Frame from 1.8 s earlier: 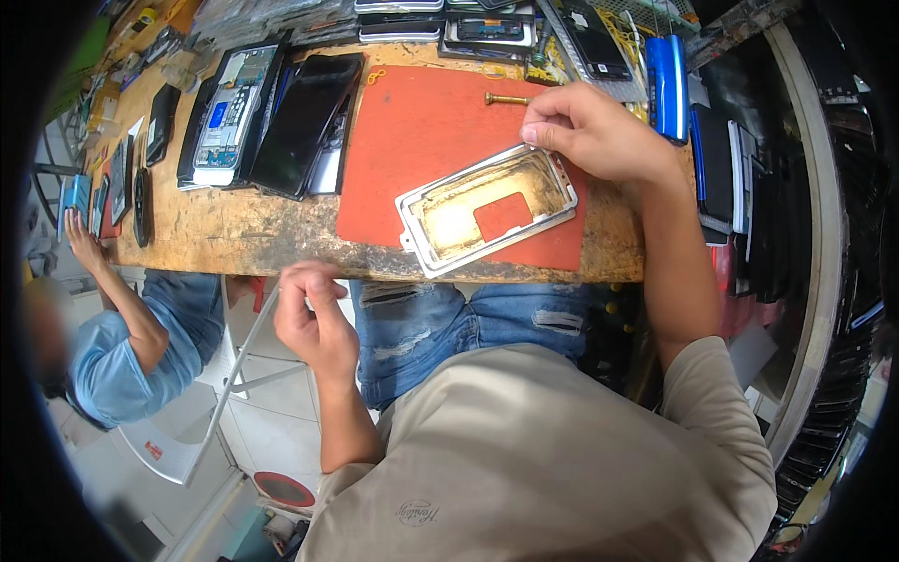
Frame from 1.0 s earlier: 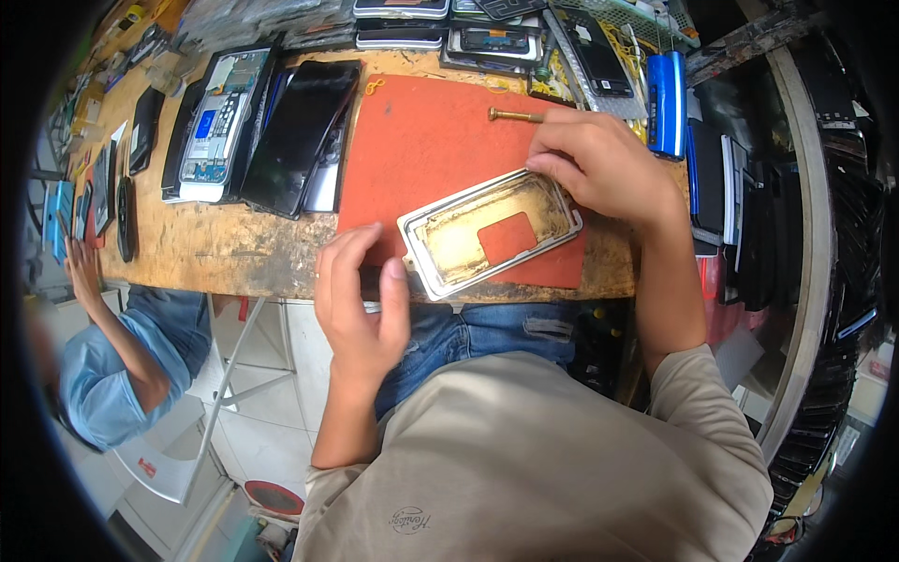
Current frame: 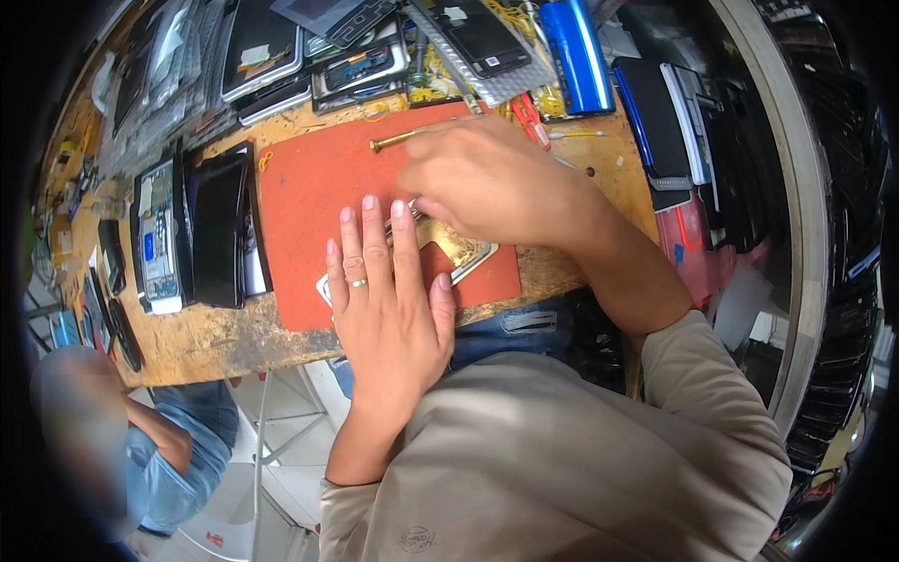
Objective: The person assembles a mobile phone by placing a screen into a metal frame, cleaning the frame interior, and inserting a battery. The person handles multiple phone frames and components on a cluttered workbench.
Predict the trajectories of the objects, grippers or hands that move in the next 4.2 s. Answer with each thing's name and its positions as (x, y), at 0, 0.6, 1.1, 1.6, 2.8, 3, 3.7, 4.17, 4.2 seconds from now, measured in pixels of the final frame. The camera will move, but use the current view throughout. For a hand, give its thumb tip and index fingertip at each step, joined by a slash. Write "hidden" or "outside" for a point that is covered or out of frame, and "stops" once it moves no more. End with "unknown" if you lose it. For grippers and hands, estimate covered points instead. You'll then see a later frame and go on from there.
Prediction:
white and gold metal phone mold: (410, 260) (406, 269) (412, 256) (408, 256) (374, 248) stops
black phone screen panel: (478, 34) (478, 34) (478, 34) (478, 34) (385, 24) (371, 49) (440, 57) stops
thin black phone bezel frame: (410, 260) (403, 269) (412, 256) (407, 256) (374, 248) stops
left hand: (432, 278)/(393, 211) (501, 281)/(457, 194) (454, 313)/(387, 234) (478, 283)/(433, 191) (334, 92)/(341, 70) (350, 105)/(366, 92) (344, 107)/(378, 79) (383, 136)/(360, 68) (383, 136)/(359, 69)
right hand: (427, 202)/(433, 190) (412, 128)/(424, 112) (431, 103)/(445, 94) (528, 16)/(534, 17) (422, 116)/(465, 12) (399, 142)/(444, 11) (469, 35)/(448, 33) (476, 31)/(457, 26) (477, 31)/(458, 26)

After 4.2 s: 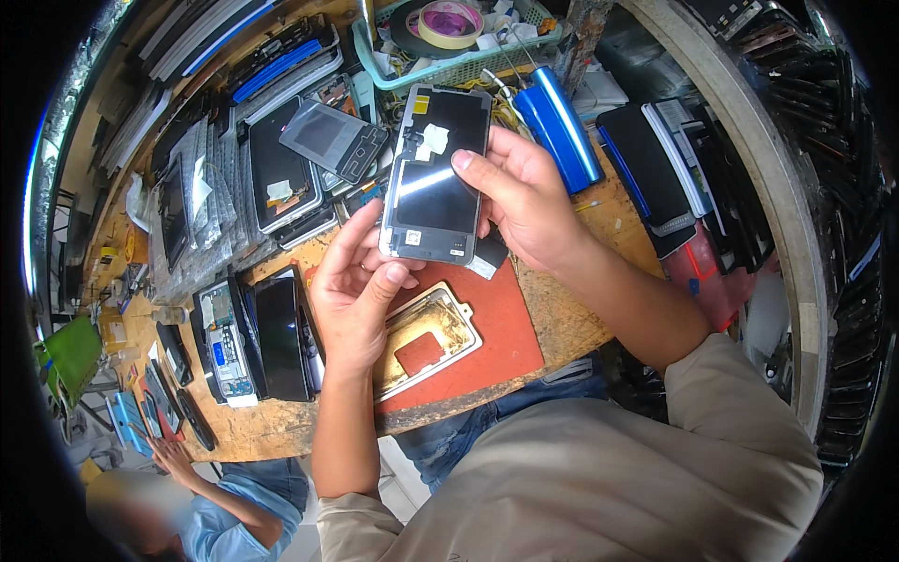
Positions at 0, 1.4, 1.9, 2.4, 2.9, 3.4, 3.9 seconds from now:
black phone screen panel: (437, 176) (435, 179) (435, 177) (440, 169) (451, 161) (440, 169) (350, 287)
left hand: (404, 264)/(372, 201) (451, 273)/(353, 191) (405, 264)/(361, 200) (380, 260)/(369, 214) (380, 260)/(372, 219) (376, 255)/(374, 215) (291, 320)/(286, 302)
right hand: (459, 153)/(443, 148) (455, 166)/(444, 158) (465, 154)/(443, 149) (469, 154)/(451, 141) (470, 170)/(457, 143) (464, 158)/(449, 148) (453, 216)/(430, 239)

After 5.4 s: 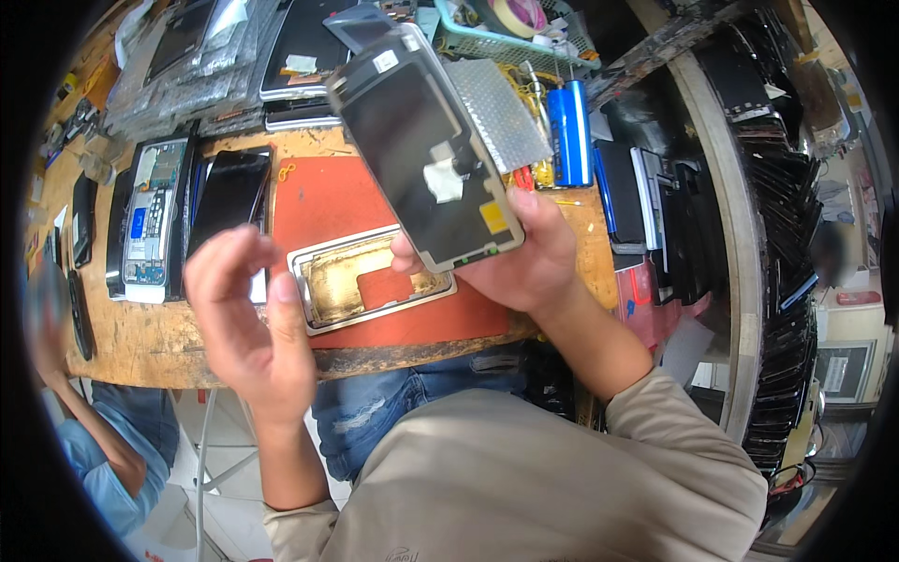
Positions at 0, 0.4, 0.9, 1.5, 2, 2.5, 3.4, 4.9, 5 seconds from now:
black phone screen panel: (424, 149) (468, 154) (366, 256) (394, 252) (383, 276) stops
left hand: (280, 278)/(245, 229) (381, 306)/(381, 295) (325, 297)/(332, 291) (408, 366)/(405, 344) (337, 355)/(332, 328) (339, 358)/(331, 331) stops
right hand: (513, 189)/(413, 187) (553, 197)/(450, 178) (411, 318)/(470, 170) (458, 283)/(435, 237) (449, 305)/(428, 263) (451, 312)/(430, 267) (450, 310)/(428, 265) (449, 309)/(420, 268) (450, 307)/(420, 267)

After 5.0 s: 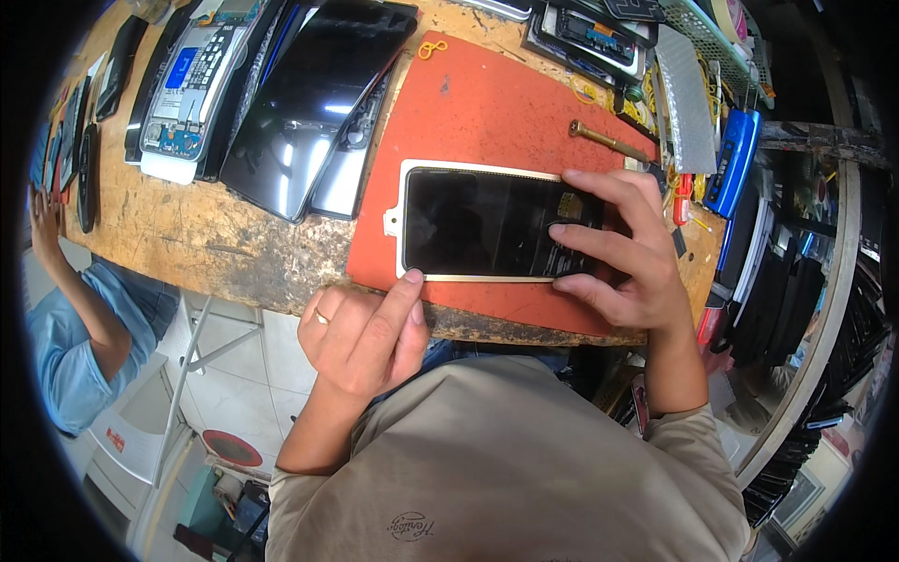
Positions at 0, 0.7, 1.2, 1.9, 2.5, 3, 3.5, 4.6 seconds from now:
white and gold metal phone mold: (492, 223) (492, 223) (492, 223) (492, 223) (492, 223) (492, 223) (506, 217) (528, 219)
black phone screen panel: (499, 223) (495, 224) (495, 224) (493, 230) (494, 242) (500, 241) (484, 227) (478, 224)
left hand: (409, 301)/(412, 268) (407, 299)/(412, 269) (429, 284)/(412, 221) (481, 281)/(451, 195) (482, 314)/(458, 226) (529, 333)/(510, 240) (487, 325)/(467, 240) (513, 292)/(503, 204)
right hand: (563, 286)/(557, 233) (560, 287)/(548, 237) (556, 283)/(541, 238) (555, 287)/(535, 245) (545, 306)/(530, 254) (541, 310)/(521, 267) (575, 317)/(568, 291) (539, 326)/(547, 291)

